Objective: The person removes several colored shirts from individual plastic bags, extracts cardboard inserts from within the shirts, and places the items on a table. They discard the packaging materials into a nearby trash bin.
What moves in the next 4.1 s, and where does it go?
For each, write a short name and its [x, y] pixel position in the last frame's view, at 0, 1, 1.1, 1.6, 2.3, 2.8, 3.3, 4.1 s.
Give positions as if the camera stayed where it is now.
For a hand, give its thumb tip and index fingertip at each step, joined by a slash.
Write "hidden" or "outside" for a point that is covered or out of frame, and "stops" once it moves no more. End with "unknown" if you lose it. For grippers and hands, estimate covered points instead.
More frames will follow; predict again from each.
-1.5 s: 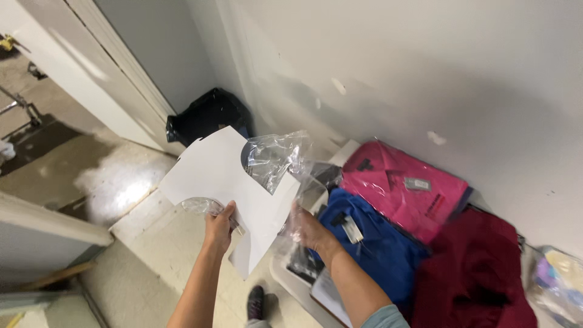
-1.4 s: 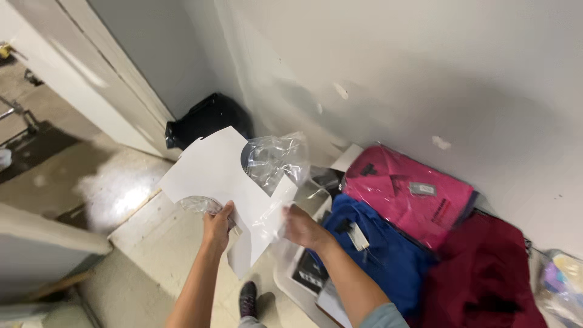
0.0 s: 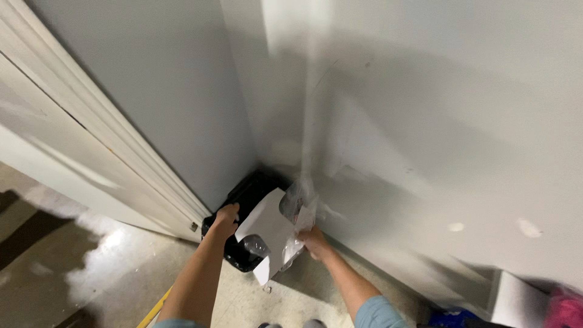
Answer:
white cardboard insert with clear plastic bag: [275, 230] [266, 211] stops
left hand: [240, 225]/[241, 213] [213, 223]/[218, 224] [231, 224]/[232, 221] [362, 288]/[359, 283] outside outside outside outside
right hand: [296, 239]/[298, 228] [290, 202]/[280, 207] [281, 226]/[286, 219] outside outside outside outside outside

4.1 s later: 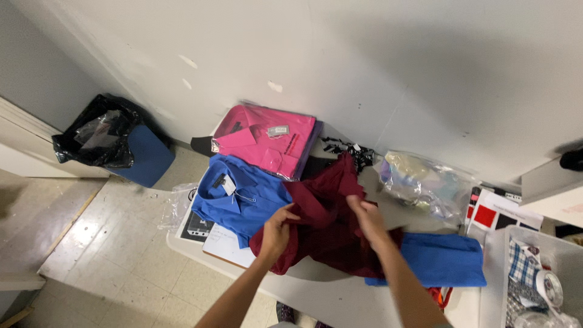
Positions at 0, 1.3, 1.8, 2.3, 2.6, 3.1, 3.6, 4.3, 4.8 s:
maroon shirt: [326, 223] [405, 102] [441, 109] [353, 137] [303, 213] [276, 197] [288, 199] [295, 198] [294, 205]
left hand: [284, 221]/[297, 215] [301, 158]/[314, 135] [255, 101]/[183, 76] [99, 86]/[118, 71] [193, 165]/[190, 164] [202, 171]/[192, 157] [239, 227]/[230, 232] [197, 221]/[198, 225] [222, 266]/[221, 265]

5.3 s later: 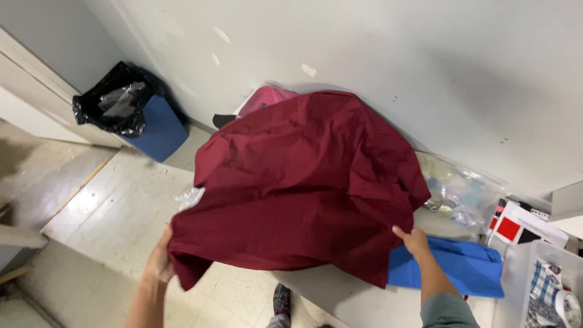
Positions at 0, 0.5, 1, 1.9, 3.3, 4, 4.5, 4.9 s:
maroon shirt: [305, 187] [316, 196] [320, 218] [318, 243] [310, 234] [310, 229] [320, 252] [317, 260]
left hand: [182, 227]/[196, 222] [190, 244]/[190, 242] [202, 273]/[203, 269] [184, 297]/[187, 305] [178, 297]/[179, 296] [190, 312]/[190, 313] [180, 313]/[183, 314] [167, 320]/outside
right hand: [394, 225]/[404, 228] [469, 191]/[449, 190] [428, 244]/[434, 241] [446, 314]/[445, 312] [430, 214]/[431, 212] [399, 311]/[415, 305] [466, 327]/[461, 327] outside

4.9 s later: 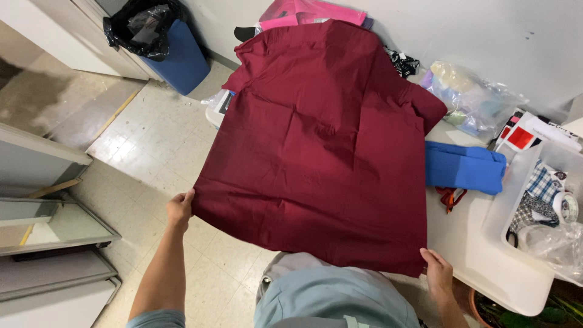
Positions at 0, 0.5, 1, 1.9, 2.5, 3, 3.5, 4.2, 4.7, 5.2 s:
maroon shirt: [323, 146] [321, 149] [319, 149] [321, 145] [324, 145] [320, 141] [317, 138] [314, 122] [319, 131] [316, 143]
left hand: [194, 188]/[195, 198] [191, 201]/[193, 200] [201, 203]/[200, 204] [195, 206]/[200, 208] [222, 222]/[213, 217] [204, 191]/[210, 190] [286, 180]/[287, 183] [276, 175]/[280, 178] [248, 197]/[256, 199] [257, 197]/[264, 198]
right hand: [424, 248]/[428, 248] [426, 246]/[423, 247] [415, 244]/[422, 250] [418, 249]/[418, 252] [430, 254]/[432, 259] [417, 239]/[415, 242] [418, 246]/[409, 246] [337, 193]/[324, 191] [352, 212]/[355, 208] [323, 226]/[327, 220]

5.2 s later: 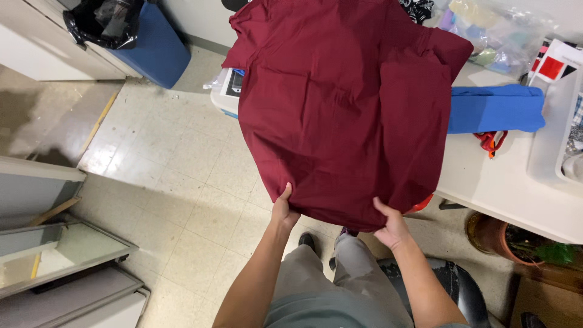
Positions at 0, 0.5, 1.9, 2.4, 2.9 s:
maroon shirt: [344, 109] [343, 107] [338, 74] [344, 49] [319, 1]
left hand: [287, 181]/[293, 181] [280, 191]/[277, 195] [311, 37]/[311, 24] outside outside
right hand: [371, 197]/[370, 191] [402, 194]/[398, 189] outside outside outside

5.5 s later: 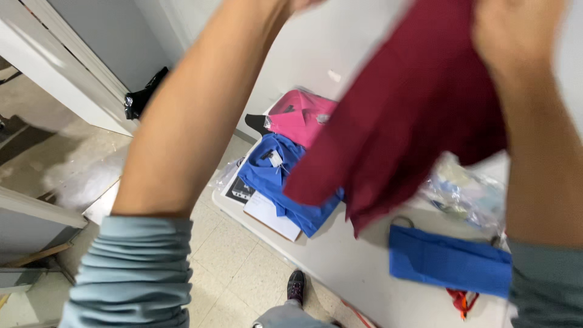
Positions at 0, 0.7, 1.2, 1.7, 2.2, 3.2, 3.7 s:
maroon shirt: hidden [414, 220] [419, 208] stops
pink shirt in plastic bag: [302, 117] [302, 117] [312, 107] [322, 97] [324, 119] [320, 148] [324, 144]
purple shirt in plastic bag: [353, 86] [353, 86] [349, 108] [364, 107] [364, 124] stops

